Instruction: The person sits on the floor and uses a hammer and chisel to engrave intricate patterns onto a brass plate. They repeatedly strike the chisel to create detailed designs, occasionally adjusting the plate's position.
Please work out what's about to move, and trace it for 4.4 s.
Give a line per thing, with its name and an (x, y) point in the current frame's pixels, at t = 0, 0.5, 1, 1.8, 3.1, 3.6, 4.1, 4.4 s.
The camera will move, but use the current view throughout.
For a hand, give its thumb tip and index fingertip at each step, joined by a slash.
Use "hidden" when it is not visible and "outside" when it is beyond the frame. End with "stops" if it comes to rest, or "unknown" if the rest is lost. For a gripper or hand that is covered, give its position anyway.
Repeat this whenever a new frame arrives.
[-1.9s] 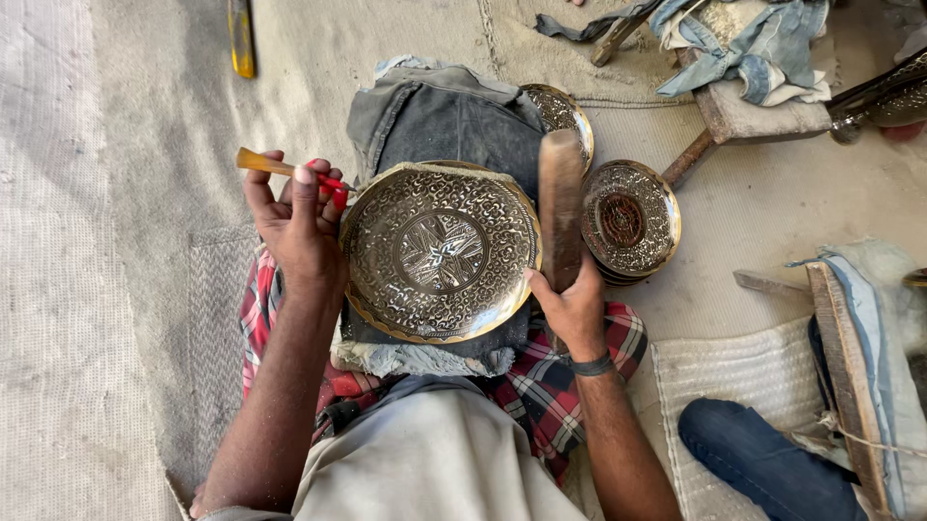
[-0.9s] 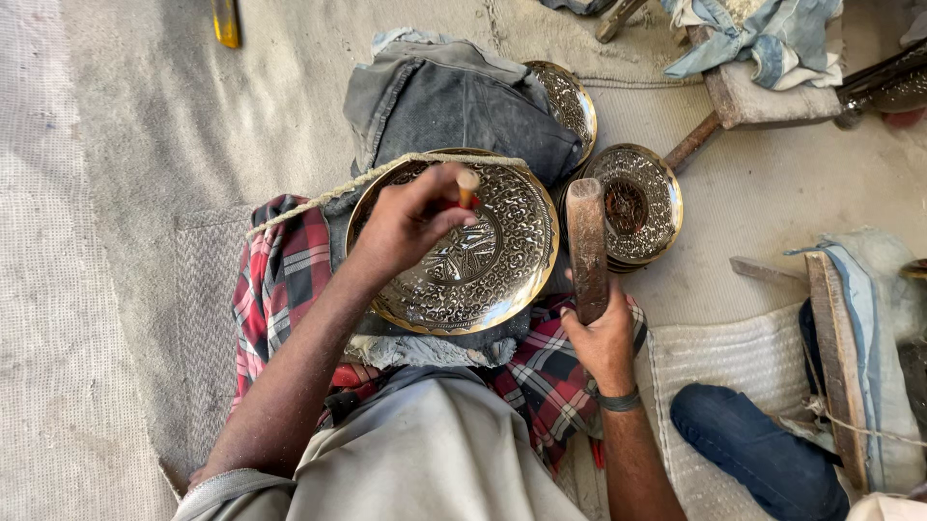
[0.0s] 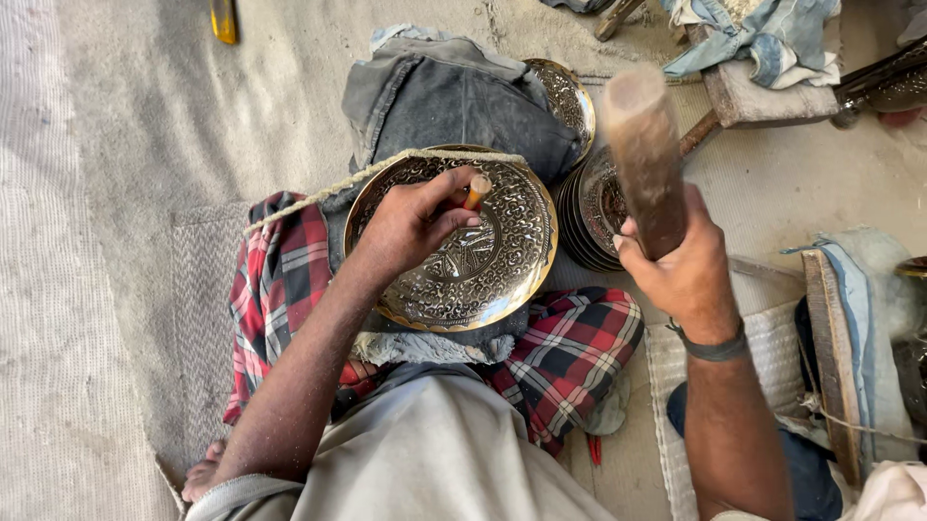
wooden mallet stick: (656, 203) (621, 235) (631, 212) (625, 214) (606, 231) (640, 216) (606, 221) (603, 218)
right hand: (621, 234)/(645, 196) (636, 253)/(633, 199) (618, 242)/(647, 188) (612, 247)/(641, 191) (619, 257)/(629, 203) (612, 252)/(643, 205) (621, 252)/(631, 196) (619, 243)/(629, 197)

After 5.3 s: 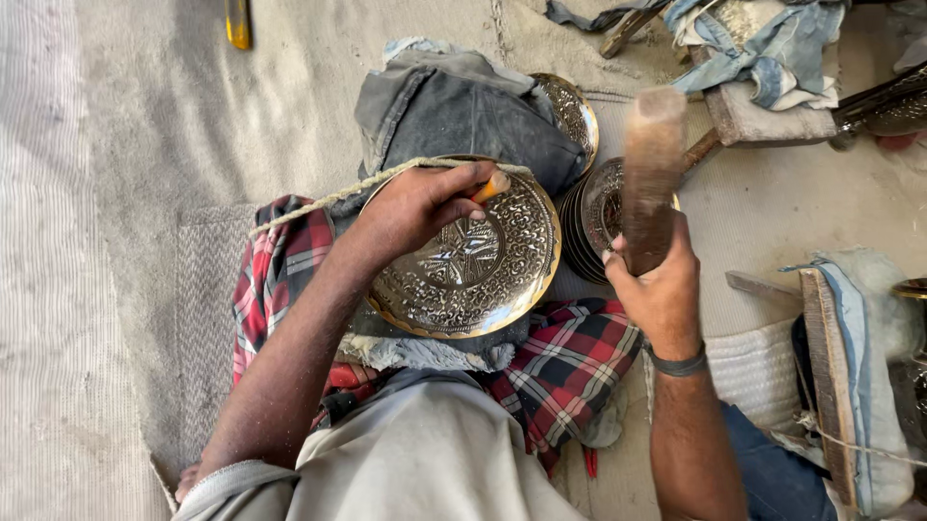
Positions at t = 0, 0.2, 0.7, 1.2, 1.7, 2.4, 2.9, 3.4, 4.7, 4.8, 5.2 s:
orange and red chisel: (485, 191) (486, 189) (490, 187) (489, 190) (489, 189) (491, 192) (489, 190) (490, 188) (455, 188) (456, 181) (475, 182)
wooden mallet stick: (649, 214) (642, 225) (621, 219) (606, 228) (605, 234) (597, 237) (604, 234) (642, 237) (640, 197) (647, 167) (661, 194)
left hand: (485, 218)/(498, 169) (485, 215)/(500, 168) (488, 213)/(500, 167) (491, 214)/(498, 165) (491, 214)/(500, 167) (490, 213)/(502, 170) (492, 211)/(503, 166) (489, 210)/(503, 167) (464, 205)/(453, 160) (468, 205)/(458, 163) (478, 212)/(482, 159)
right hand: (615, 252)/(643, 214) (617, 259)/(645, 218) (618, 252)/(646, 203) (615, 263)/(631, 212) (620, 261)/(630, 214) (609, 272)/(627, 225) (604, 269)/(630, 225) (597, 267)/(620, 243) (653, 210)/(635, 159) (628, 194)/(654, 136) (637, 236)/(678, 181)

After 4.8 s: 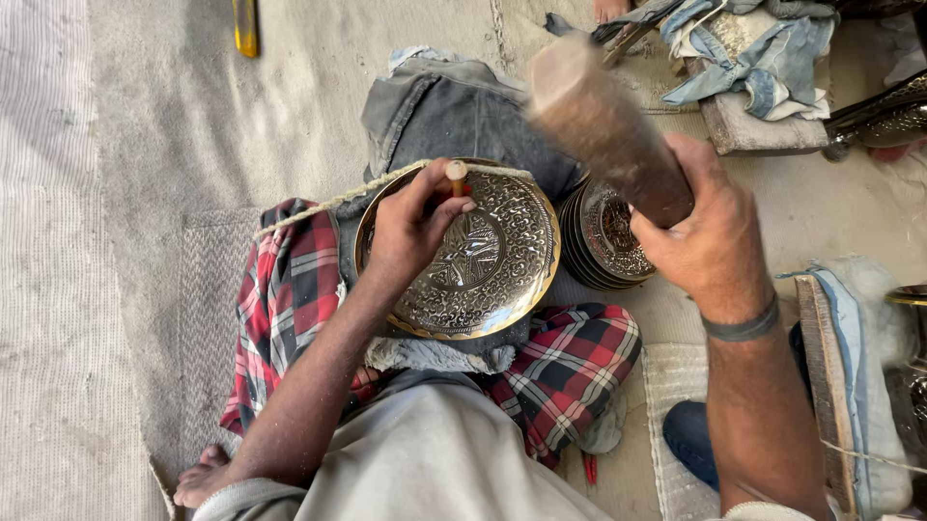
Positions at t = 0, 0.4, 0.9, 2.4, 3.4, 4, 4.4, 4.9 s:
orange and red chisel: (458, 182) (476, 183) (500, 205) (491, 187) (491, 196) (491, 197) (493, 202) (442, 184)
wooden mallet stick: (645, 166) (659, 193) (601, 266) (610, 250) (639, 233) (603, 252) (625, 239) (593, 273)
left hand: (469, 206)/(459, 164) (479, 212)/(483, 160) (491, 222)/(518, 190) (489, 212)/(500, 167) (488, 221)/(502, 176) (488, 220)/(497, 172) (484, 231)/(494, 190) (451, 205)/(439, 160)
right hand: (626, 193)/(650, 135) (636, 234)/(675, 181) (578, 294)/(609, 256) (620, 265)/(636, 221) (625, 256)/(664, 212) (605, 286)/(628, 230) (611, 271)/(640, 231) (542, 313)/(567, 294)

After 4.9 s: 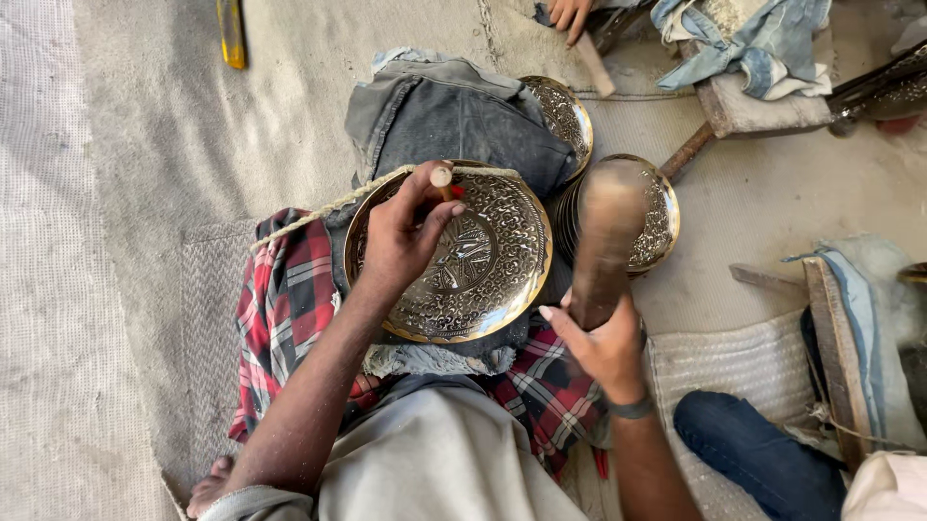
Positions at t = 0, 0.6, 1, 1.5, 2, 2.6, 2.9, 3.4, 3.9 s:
orange and red chisel: (446, 185) (456, 195) (453, 200) (456, 188) (463, 196) (466, 202) (432, 175) (449, 184) (435, 193)
wooden mallet stick: (601, 268) (617, 205) (610, 215) (611, 204) (617, 214) (607, 223) (625, 218) (640, 166) (607, 202)
left hand: (456, 206)/(442, 162) (467, 211)/(454, 180) (465, 212)/(452, 172) (467, 216)/(458, 181) (471, 220)/(462, 177) (473, 224)/(466, 178) (449, 201)/(431, 162) (455, 210)/(449, 162) (446, 210)/(434, 168)
right hand: (552, 310)/(575, 290) (626, 226)/(613, 159) (625, 239)/(615, 165) (634, 247)/(626, 173) (640, 245)/(646, 170) (623, 244)/(636, 182) (624, 260)/(647, 191) (618, 230)/(636, 166) (618, 226)/(606, 156)

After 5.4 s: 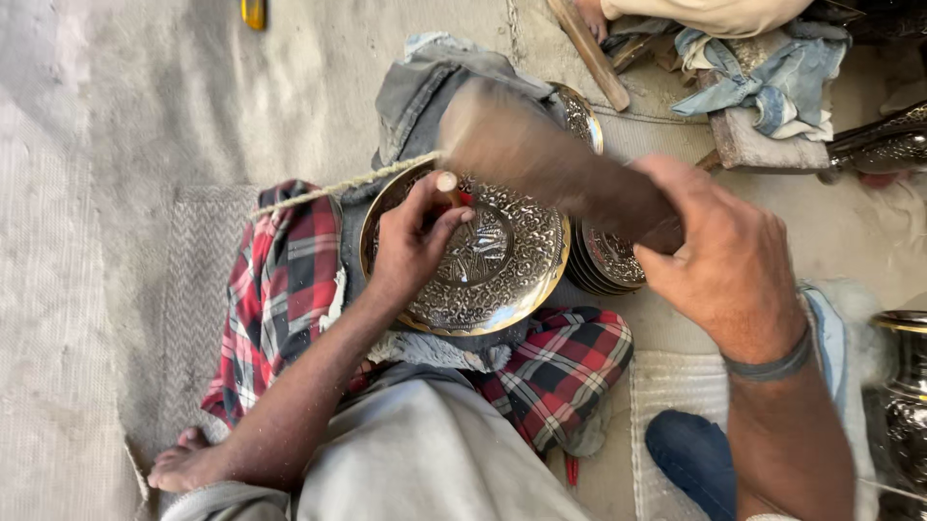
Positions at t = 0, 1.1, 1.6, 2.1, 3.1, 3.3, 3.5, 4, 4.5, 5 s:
orange and red chisel: (452, 191) (464, 206) (302, 194) (230, 273) (230, 276) (230, 275) (230, 275) (231, 271) (236, 247) (517, 234)
wooden mallet stick: (616, 200) (639, 236) (641, 282) (570, 327) (570, 333) (570, 332) (568, 331) (569, 332) (572, 331) (654, 291)
left hand: (469, 217)/(451, 180) (475, 230)/(463, 203) (332, 209)/(299, 182) (233, 271)/(220, 262) (233, 273)/(228, 267) (233, 272)/(228, 267) (232, 271)/(229, 267) (235, 269)/(227, 261) (259, 257)/(219, 233) (526, 256)/(520, 211)
right hand: (637, 242)/(637, 165) (656, 254)/(636, 187) (601, 306)/(625, 287) (548, 344)/(557, 330) (548, 343)/(556, 331) (547, 344)/(554, 332) (546, 343)/(553, 334) (551, 345)/(557, 328) (551, 342)/(566, 316) (641, 332)/(694, 279)

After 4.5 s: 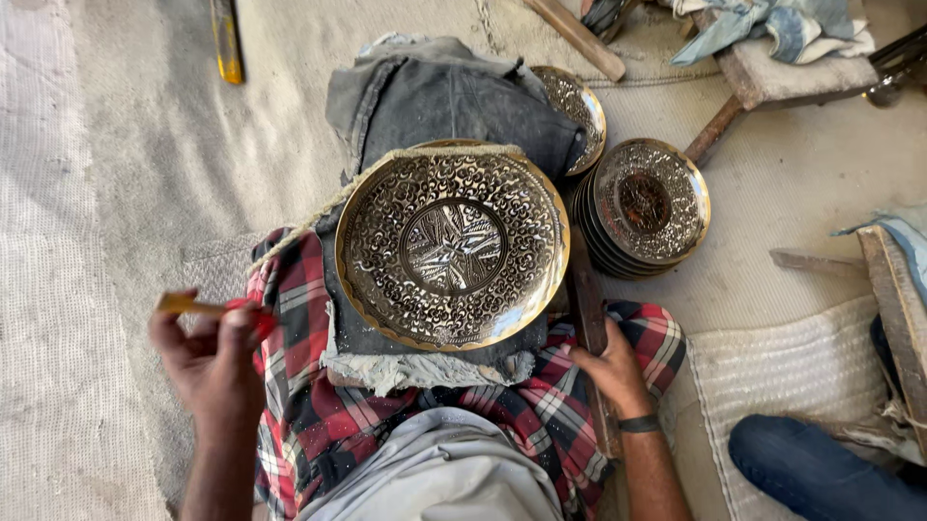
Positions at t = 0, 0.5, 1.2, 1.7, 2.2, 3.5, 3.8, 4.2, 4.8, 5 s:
orange and red chisel: (214, 310) (487, 243) (501, 244) (502, 251) (505, 256) (500, 268) (499, 268) (502, 269) (493, 276) (496, 277)
wooden mallet stick: (591, 333) (648, 275) (690, 264) (685, 267) (682, 278) (654, 283) (679, 273) (646, 287) (636, 298) (633, 314)
left hand: (238, 316)/(197, 299) (504, 264)/(484, 219) (511, 270)/(503, 226) (508, 273)/(502, 226) (509, 279)/(505, 231) (505, 287)/(508, 243) (503, 290)/(505, 242) (500, 293)/(508, 253) (494, 299)/(504, 252) (498, 301)/(502, 270)
right hand: (570, 349)/(581, 318) (648, 324)/(686, 254) (679, 312)/(704, 214) (691, 314)/(703, 232) (693, 322)/(702, 240) (671, 332)/(679, 255) (663, 321)/(692, 250) (661, 342)/(663, 268) (649, 344)/(658, 270) (656, 349)/(644, 287)

